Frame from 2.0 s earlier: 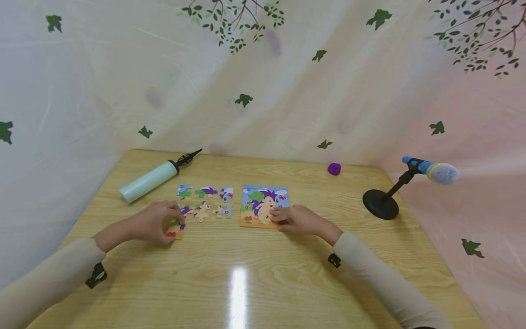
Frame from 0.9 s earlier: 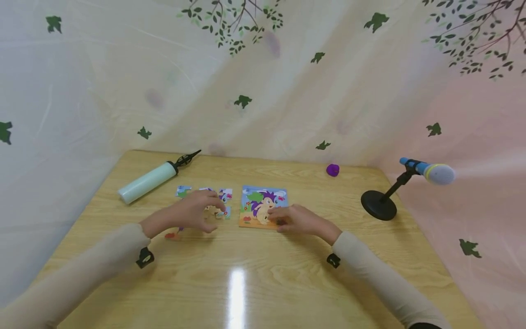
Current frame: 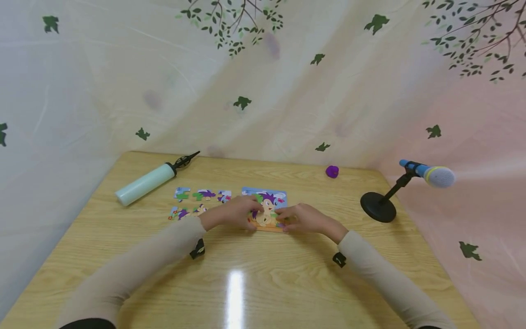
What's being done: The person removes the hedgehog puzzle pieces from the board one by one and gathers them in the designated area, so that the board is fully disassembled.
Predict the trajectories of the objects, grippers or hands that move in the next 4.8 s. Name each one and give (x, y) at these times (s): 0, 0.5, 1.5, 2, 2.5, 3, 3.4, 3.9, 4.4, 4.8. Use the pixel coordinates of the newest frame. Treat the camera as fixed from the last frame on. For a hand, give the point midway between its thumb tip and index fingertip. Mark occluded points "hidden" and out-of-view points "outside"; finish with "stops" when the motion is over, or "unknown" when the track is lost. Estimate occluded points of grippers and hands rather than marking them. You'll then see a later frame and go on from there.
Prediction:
peach hedgehog belly puzzle piece: (265, 219) (265, 220) (266, 219) (266, 219) (265, 219) (265, 218) (262, 218) (244, 213) (215, 219) (200, 230)
left hand: (261, 221) (262, 223) (265, 222) (263, 217) (261, 216) (262, 216) (259, 215) (242, 210) (214, 215) (198, 225)

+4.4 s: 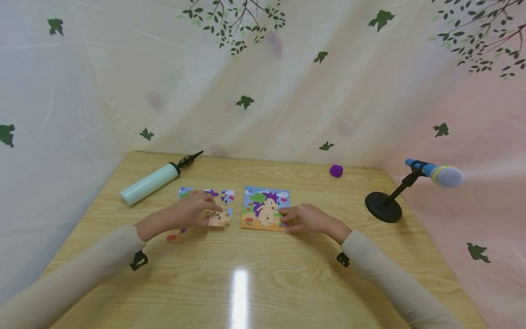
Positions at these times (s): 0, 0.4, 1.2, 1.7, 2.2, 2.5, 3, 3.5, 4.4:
peach hedgehog belly puzzle piece: (218, 219) (203, 229) (200, 234) (201, 234) (201, 234) (201, 235) (201, 235) (201, 235) hidden
left hand: (217, 215) (201, 225) (198, 230) (198, 231) (199, 231) (199, 231) (204, 230) (240, 223) (276, 222)

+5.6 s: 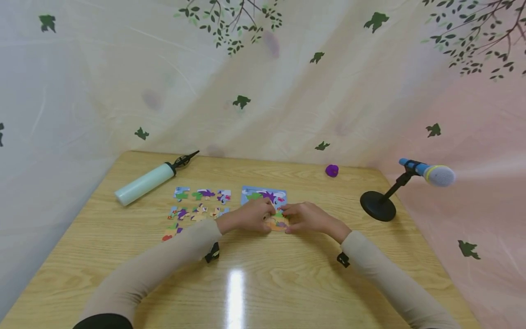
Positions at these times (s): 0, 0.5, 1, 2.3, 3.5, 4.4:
green and orange corner puzzle piece with purple mark: (278, 221) (278, 221) (278, 221) (278, 220) (244, 213) (222, 230)
left hand: (273, 222) (274, 223) (274, 221) (277, 216) (246, 213) (218, 225)

